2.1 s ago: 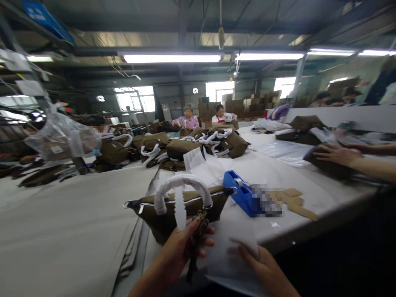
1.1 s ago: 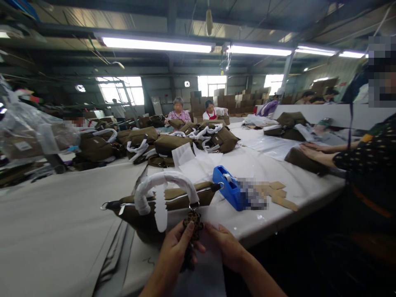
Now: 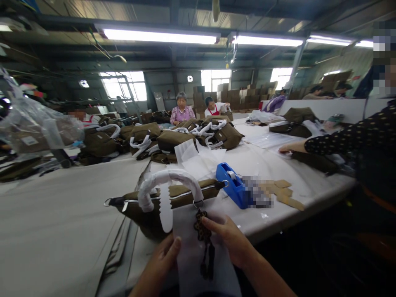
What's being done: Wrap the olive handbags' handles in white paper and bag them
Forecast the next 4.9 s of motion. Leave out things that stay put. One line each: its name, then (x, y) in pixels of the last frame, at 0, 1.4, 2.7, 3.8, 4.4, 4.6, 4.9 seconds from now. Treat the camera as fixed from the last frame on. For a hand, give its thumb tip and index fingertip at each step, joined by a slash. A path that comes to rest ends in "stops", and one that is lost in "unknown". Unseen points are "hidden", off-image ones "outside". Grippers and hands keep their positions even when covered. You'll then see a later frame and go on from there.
white wrapping paper sheet: (204, 254) (197, 240) (193, 234) (195, 240) (195, 242) stops
dark tasseled bag charm: (203, 229) (196, 222) hidden hidden hidden hidden hidden
left hand: (180, 234)/(186, 231) (201, 228)/(205, 228) (186, 227)/(183, 215) (193, 220)/(199, 216) (195, 219)/(196, 219) (194, 221)/(195, 221) (193, 222)/(194, 223)
right hand: (202, 220)/(195, 215) (201, 230)/(207, 224) (194, 223)/(200, 229) (201, 232)/(204, 222) (201, 251)/(197, 241) (201, 223)/(199, 222) (197, 226)/(200, 232)

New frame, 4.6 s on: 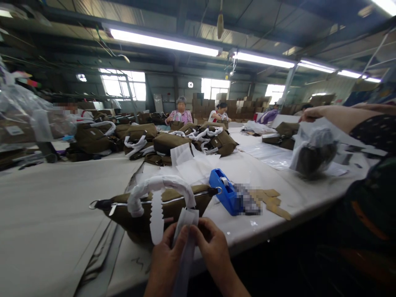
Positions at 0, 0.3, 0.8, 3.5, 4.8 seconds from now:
white wrapping paper sheet: (186, 247) (184, 247) (184, 246) (186, 237) (183, 241)
left hand: (187, 224)/(187, 225) (186, 225)/(187, 227) (181, 229)/(185, 221) (187, 227)/(185, 225) (188, 227)/(187, 227)
right hand: (194, 227)/(192, 226) (189, 229)/(192, 236) (189, 231)/(192, 236) (227, 224)/(226, 231) (189, 215)/(180, 227)

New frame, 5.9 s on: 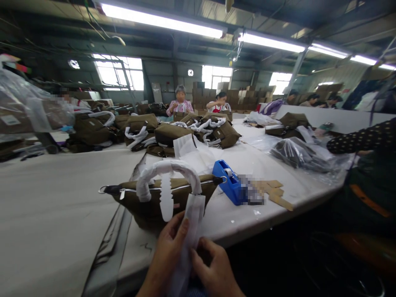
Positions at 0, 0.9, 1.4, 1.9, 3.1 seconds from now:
white wrapping paper sheet: (189, 238) hidden hidden (182, 231) (180, 236)
right hand: (189, 250)/(190, 258) (238, 178)/(239, 183) (248, 191)/(245, 193) (245, 197)/(244, 200) (190, 238)/(197, 253)

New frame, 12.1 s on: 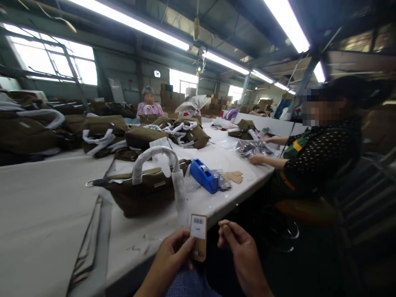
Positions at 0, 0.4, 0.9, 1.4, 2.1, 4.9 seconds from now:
brown hang tag with barcode label: (198, 238) (197, 241) (214, 235) (209, 230) (219, 227) (235, 175)
left hand: (198, 237)/(200, 243) (193, 246)/(197, 242) (208, 250)/(213, 246) (205, 243)/(210, 236) (210, 237)/(215, 230) unknown
right hand: (221, 226)/(217, 225) (205, 235)/(200, 237) (222, 225)/(213, 228) (218, 223)/(209, 225) (229, 222)/(220, 225) (235, 172)/(236, 172)

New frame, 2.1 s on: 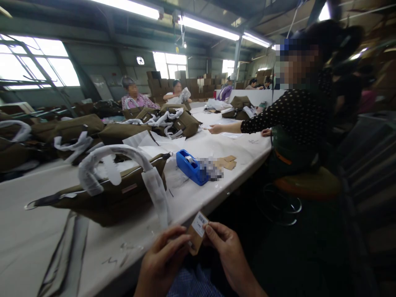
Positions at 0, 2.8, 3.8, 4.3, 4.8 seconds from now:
brown hang tag with barcode label: (196, 233) (227, 162) (225, 164) (227, 165) (228, 167)
right hand: (206, 227)/(200, 228) (227, 158)/(228, 158) (229, 170)/(225, 171) (234, 170)/(229, 170) (211, 191)/(209, 191)

